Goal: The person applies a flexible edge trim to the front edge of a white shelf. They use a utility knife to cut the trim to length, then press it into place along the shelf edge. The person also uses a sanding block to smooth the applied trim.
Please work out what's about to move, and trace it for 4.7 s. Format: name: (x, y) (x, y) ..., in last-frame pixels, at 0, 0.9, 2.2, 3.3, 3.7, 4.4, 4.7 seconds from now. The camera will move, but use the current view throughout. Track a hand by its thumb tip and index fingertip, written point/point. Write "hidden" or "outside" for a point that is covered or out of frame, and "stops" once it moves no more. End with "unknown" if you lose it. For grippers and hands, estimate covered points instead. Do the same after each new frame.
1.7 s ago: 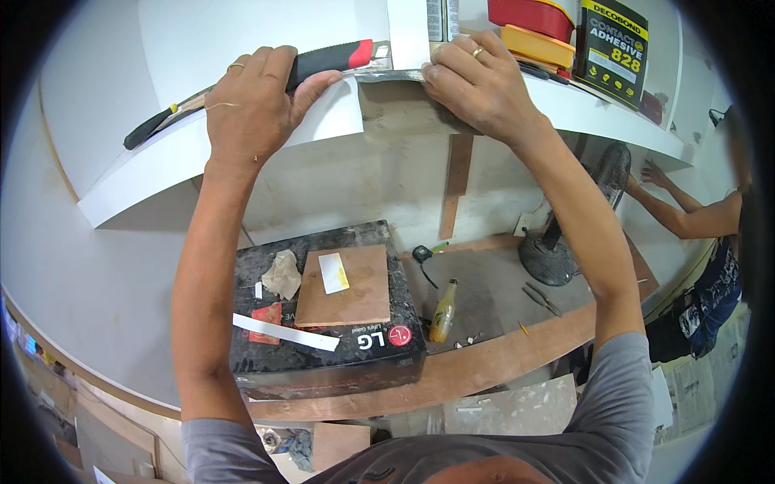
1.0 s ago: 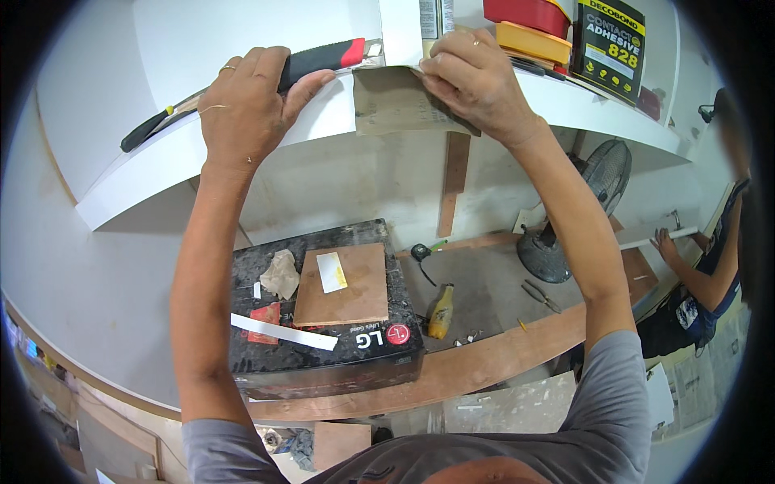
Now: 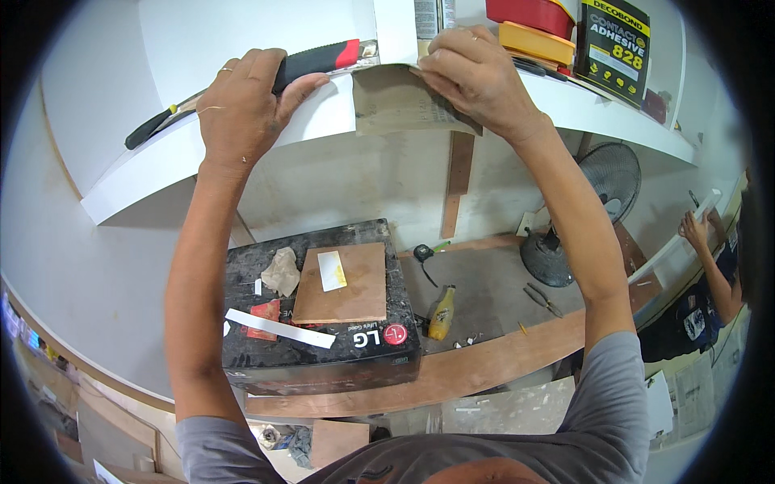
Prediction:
sheet of sandpaper: (407, 99) (394, 101) (392, 101) (383, 102) (395, 103) (385, 103) (387, 102)
right hand: (422, 77)/(424, 68) (409, 80)/(412, 69) (403, 79)/(412, 71) (406, 79)/(410, 74) (427, 72)/(438, 72) (400, 78)/(404, 70) (399, 79)/(411, 73)

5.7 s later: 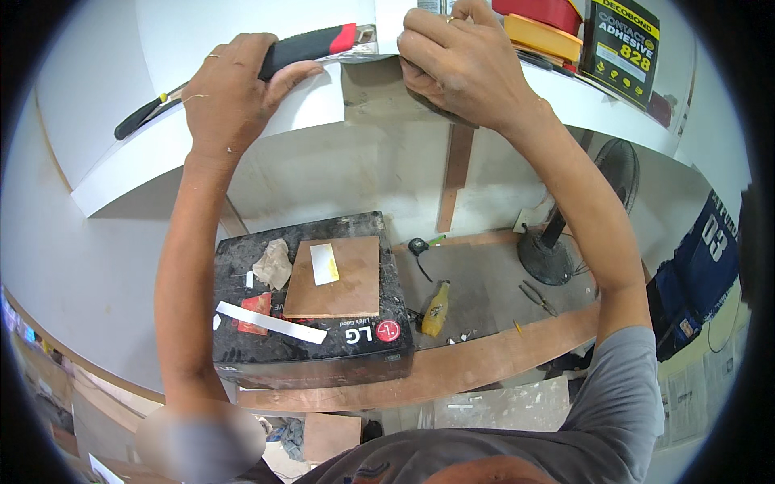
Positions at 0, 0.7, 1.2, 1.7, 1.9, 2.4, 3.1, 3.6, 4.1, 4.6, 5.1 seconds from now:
black and red utility knife: (315, 44) (311, 46) (307, 47) (313, 45) (313, 46) (314, 45) (316, 46) (315, 47) (239, 66) (339, 7) (377, 11)
sheet of sandpaper: (392, 93) (410, 88) (502, 216) (431, 274) stops
left hand: (314, 71)/(267, 52) (310, 74)/(266, 49) (312, 73)/(265, 54) (318, 71)/(272, 50) (317, 71)/(272, 49) (319, 71)/(273, 49) (319, 69)/(272, 52) (311, 74)/(268, 53) (248, 101)/(213, 100) (370, 49)/(310, 20) (376, 42)/(345, 19)
right hand: (410, 61)/(424, 57) (424, 54)/(435, 49) (510, 183)/(514, 166) (407, 65)/(427, 49) (395, 63)/(413, 52) (431, 56)/(439, 51) (411, 100)/(405, 65) (418, 101)/(407, 64) (428, 72)/(432, 63) (409, 46)/(428, 53) (420, 52)/(428, 47)

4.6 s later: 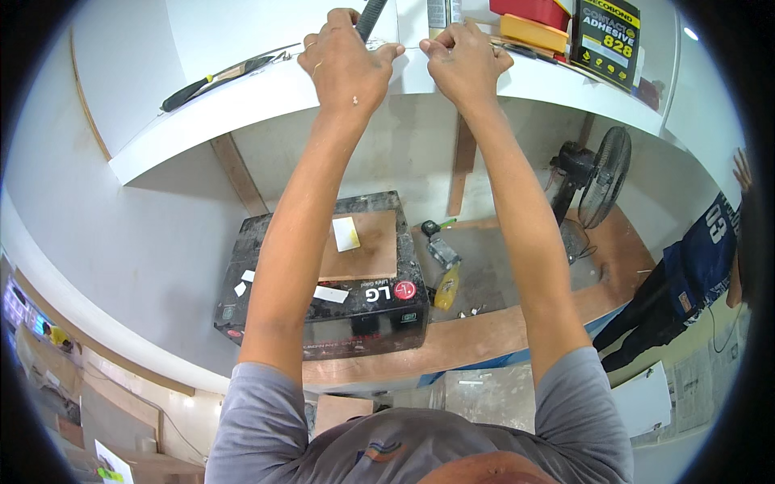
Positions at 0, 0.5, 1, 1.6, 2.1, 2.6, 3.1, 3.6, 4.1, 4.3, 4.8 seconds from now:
black and red utility knife: (372, 12) (400, 16) (381, 7) outside outside outside (341, 4) (295, 37) (291, 25) (299, 26) (312, 41)
left hand: (395, 45)/(349, 20) (399, 39)/(376, 21) (405, 45)/(362, 22) (393, 46)/(355, 27) (391, 41)/(355, 27) (385, 40)/(356, 23) (376, 27)/(332, 18) (311, 52)/(288, 38) (312, 33)/(289, 27) (317, 39)/(292, 28) (322, 62)/(305, 44)
right hand: (425, 43)/(440, 49) (434, 48)/(440, 44) (427, 43)/(432, 43) (457, 55)/(450, 47) (466, 63)/(470, 57) (461, 60)/(450, 44) (445, 66)/(422, 47) (425, 85)/(409, 51) (424, 92)/(407, 58) (430, 100)/(415, 62) (438, 91)/(430, 54)

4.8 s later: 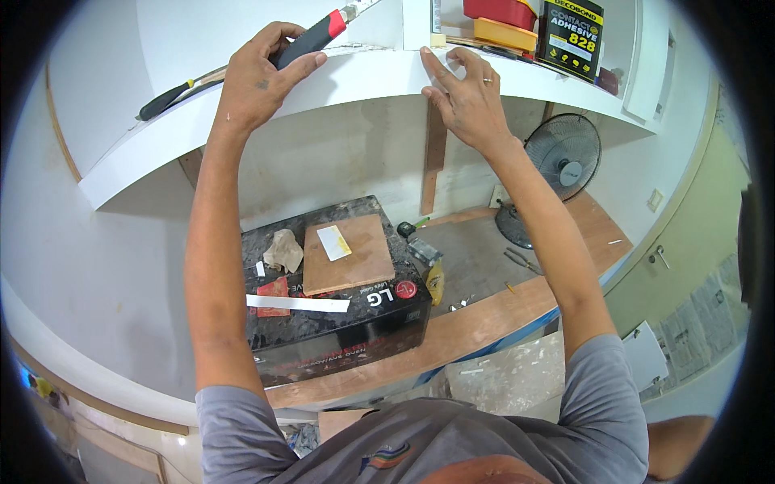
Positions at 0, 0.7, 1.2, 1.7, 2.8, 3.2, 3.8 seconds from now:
black and red utility knife: (312, 40) (322, 41) (329, 49) (330, 54) (327, 51) (335, 46) (354, 41)
left hand: (325, 62)/(302, 44) (326, 63)/(308, 39) (324, 65)/(319, 39) (326, 69)/(320, 42) (323, 67)/(317, 40) (330, 60)/(322, 35) (352, 55)/(336, 36)
right hand: (429, 91)/(424, 56) (436, 94)/(437, 61) (423, 92)/(427, 53) (422, 92)/(427, 55) (420, 93)/(426, 57) (418, 94)/(441, 52) (418, 95)/(449, 49)

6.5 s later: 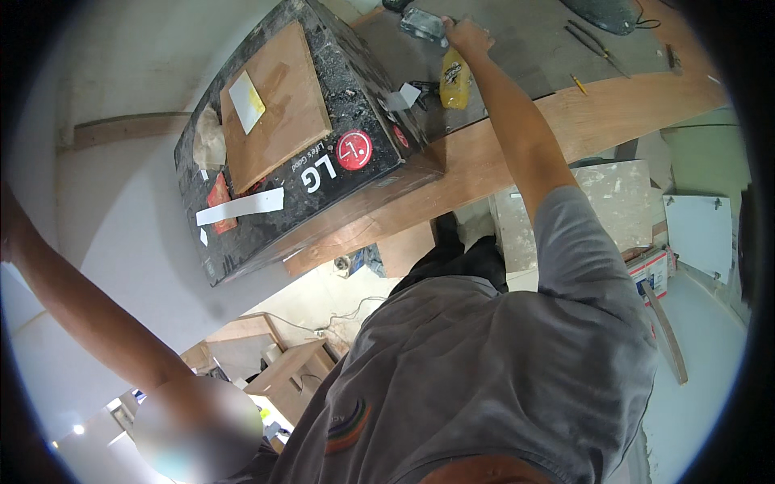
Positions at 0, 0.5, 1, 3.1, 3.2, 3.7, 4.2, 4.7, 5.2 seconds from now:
sheet of sandpaper: (425, 27) outside (510, 10) (479, 252) (479, 254) (522, 248) hidden hidden hidden
right hand: (440, 24)/(465, 18) outside outside (472, 277)/(472, 264) (472, 275)/(473, 265) (523, 248)/(513, 228) unknown

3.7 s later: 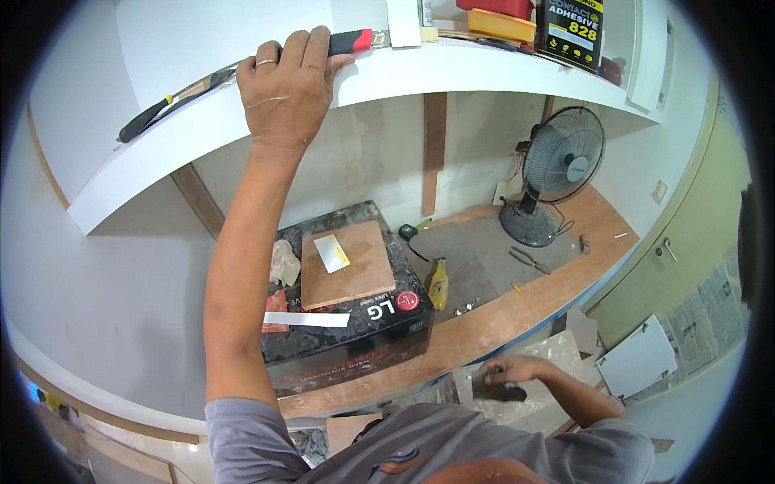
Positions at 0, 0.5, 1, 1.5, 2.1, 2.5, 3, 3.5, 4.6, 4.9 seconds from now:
sheet of sandpaper: (487, 387) (497, 166) (536, 56) (531, 70) (534, 68) (456, 84) (521, 26) (543, 55) (471, 85) (461, 83)
right hand: (488, 384)/(479, 377) (493, 159)/(498, 146) (455, 61)/(444, 53) (455, 75)/(442, 64) (441, 56)/(440, 48) (433, 56)/(433, 43) (427, 49)/(429, 43) (457, 53)/(440, 44) (440, 56)/(436, 47) (432, 55)/(430, 45)

